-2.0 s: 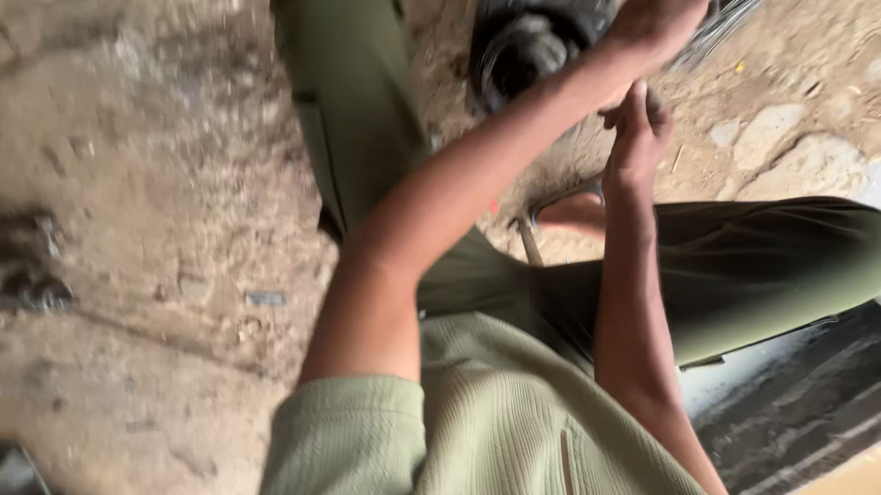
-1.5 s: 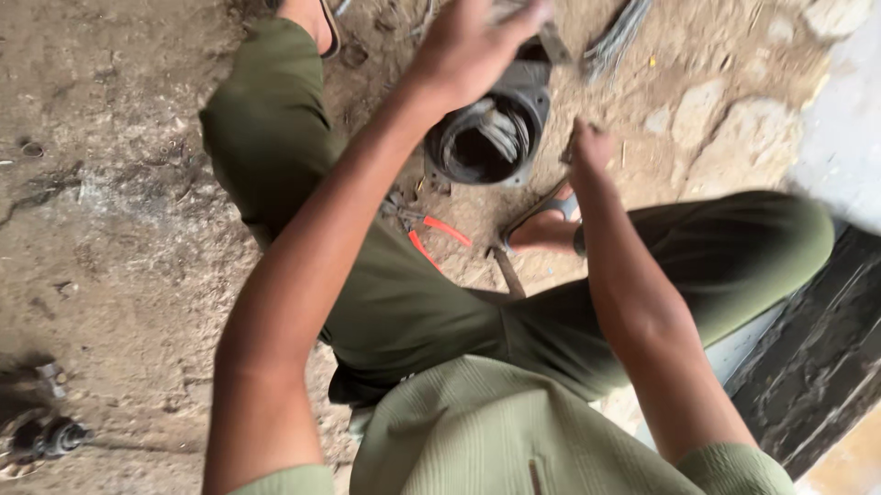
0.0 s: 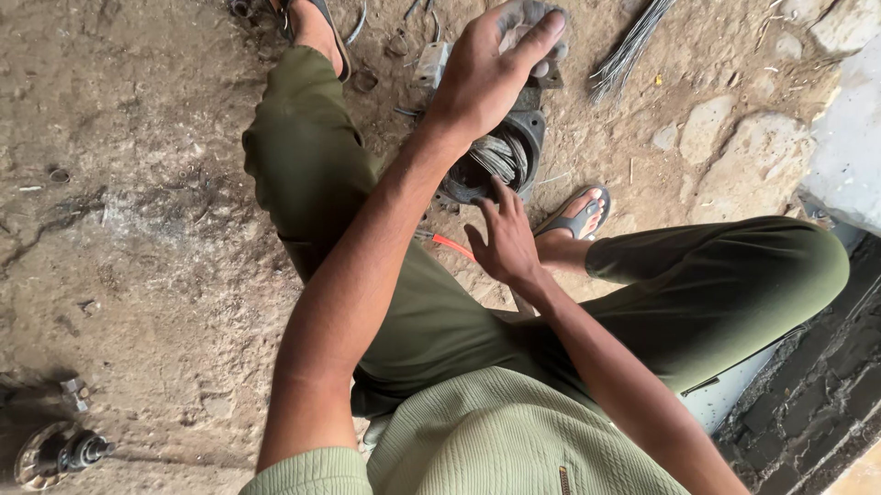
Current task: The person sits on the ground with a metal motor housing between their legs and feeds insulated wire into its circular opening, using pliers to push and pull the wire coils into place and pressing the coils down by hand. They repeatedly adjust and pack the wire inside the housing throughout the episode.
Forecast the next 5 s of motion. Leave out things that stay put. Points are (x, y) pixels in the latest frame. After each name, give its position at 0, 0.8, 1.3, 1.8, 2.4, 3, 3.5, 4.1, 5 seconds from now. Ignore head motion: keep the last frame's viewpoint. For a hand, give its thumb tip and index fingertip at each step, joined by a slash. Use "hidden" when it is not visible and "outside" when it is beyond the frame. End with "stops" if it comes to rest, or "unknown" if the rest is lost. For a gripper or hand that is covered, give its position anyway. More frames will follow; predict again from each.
thin loose wire strands: hidden hidden hidden (516, 201) (516, 214) (589, 209) (559, 170) (534, 138) (574, 135)
left hand: (555, 26)/(556, 33) (484, 84)/(480, 91) (501, 82)/(492, 84) (492, 90)/(480, 74) (503, 84)/(484, 71) (516, 50)/(503, 41) outside (559, 18)/outside (565, 25)/(548, 34)
right hand: (468, 228)/(479, 198) (452, 179)/(471, 171) (478, 162)/(486, 172) (520, 224)/(519, 230) (517, 251)/(529, 242) (656, 234)/(654, 274) (786, 96)/(763, 123) (481, 162)/(482, 176) (586, 145)/(599, 173)

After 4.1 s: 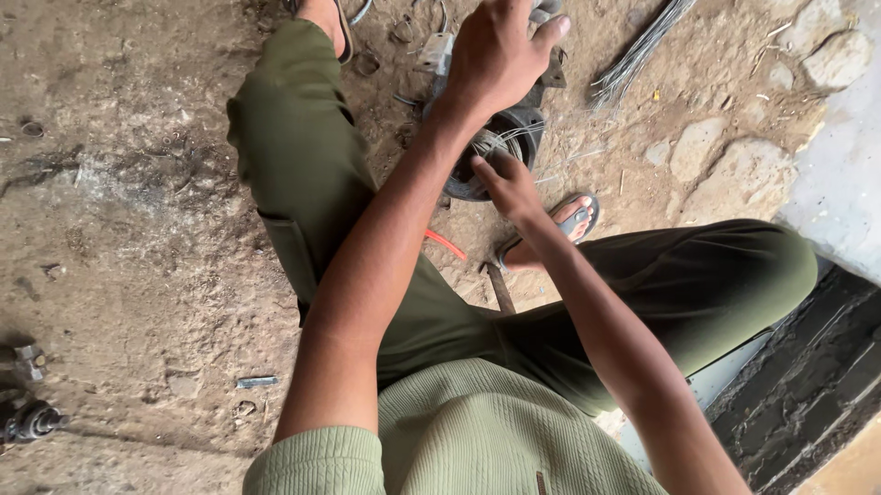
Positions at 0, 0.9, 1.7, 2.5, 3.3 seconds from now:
thin loose wire strands: (530, 140) (569, 140) (651, 168) (627, 100) (677, 95)
left hand: (566, 23)/outside (571, 30)/(554, 38) (614, 88)/(594, 94) (636, 32)/(617, 45) (618, 210)/(663, 90)
right hand: (476, 158)/(476, 173) (580, 150)/(591, 179) (686, 116)/(688, 154) (641, 119)/(627, 140) (687, 115)/(693, 155)

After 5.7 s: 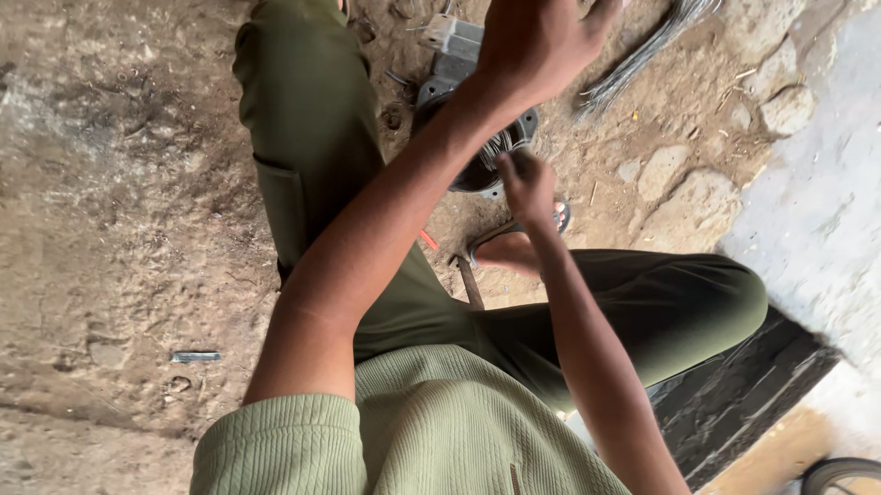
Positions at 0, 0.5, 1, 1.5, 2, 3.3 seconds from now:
right hand: (500, 155)/(497, 166) (483, 183)/(484, 170) (463, 181)/(462, 177) (445, 153)/(456, 162) (465, 141)/(464, 154) (501, 189)/(503, 192)

